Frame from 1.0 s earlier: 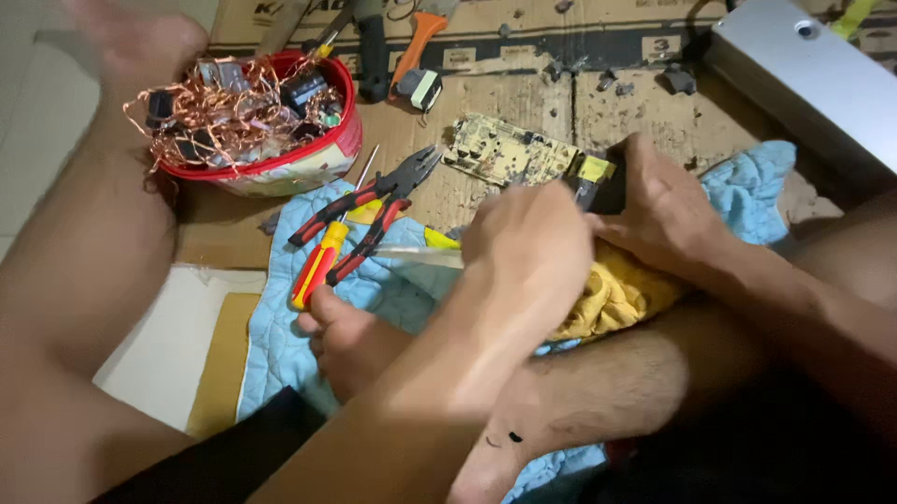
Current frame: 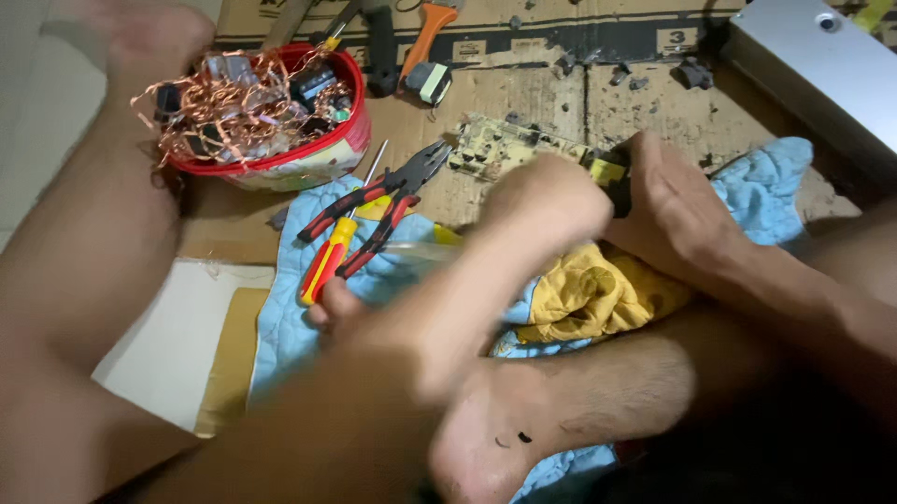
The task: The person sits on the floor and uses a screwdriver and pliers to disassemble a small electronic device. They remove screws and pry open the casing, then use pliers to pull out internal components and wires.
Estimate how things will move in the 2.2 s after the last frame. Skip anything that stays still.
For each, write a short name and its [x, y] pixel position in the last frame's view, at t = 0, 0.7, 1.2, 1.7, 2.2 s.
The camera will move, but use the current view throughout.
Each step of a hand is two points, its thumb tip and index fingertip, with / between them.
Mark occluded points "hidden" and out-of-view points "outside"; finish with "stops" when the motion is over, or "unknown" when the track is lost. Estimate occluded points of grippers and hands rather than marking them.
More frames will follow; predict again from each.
cream circuit board with black casing and yellow transformer: [540, 154] [557, 155] [560, 175] [537, 174] [539, 178]
left hand: [577, 209]/[572, 227] [554, 160]/[544, 137] [547, 211]/[533, 208] [571, 214]/[575, 226] [582, 233]/[586, 242]
right hand: [598, 214]/[635, 171] [580, 222]/[638, 165] [586, 236]/[604, 154] [590, 230]/[606, 161] [598, 229]/[612, 159]

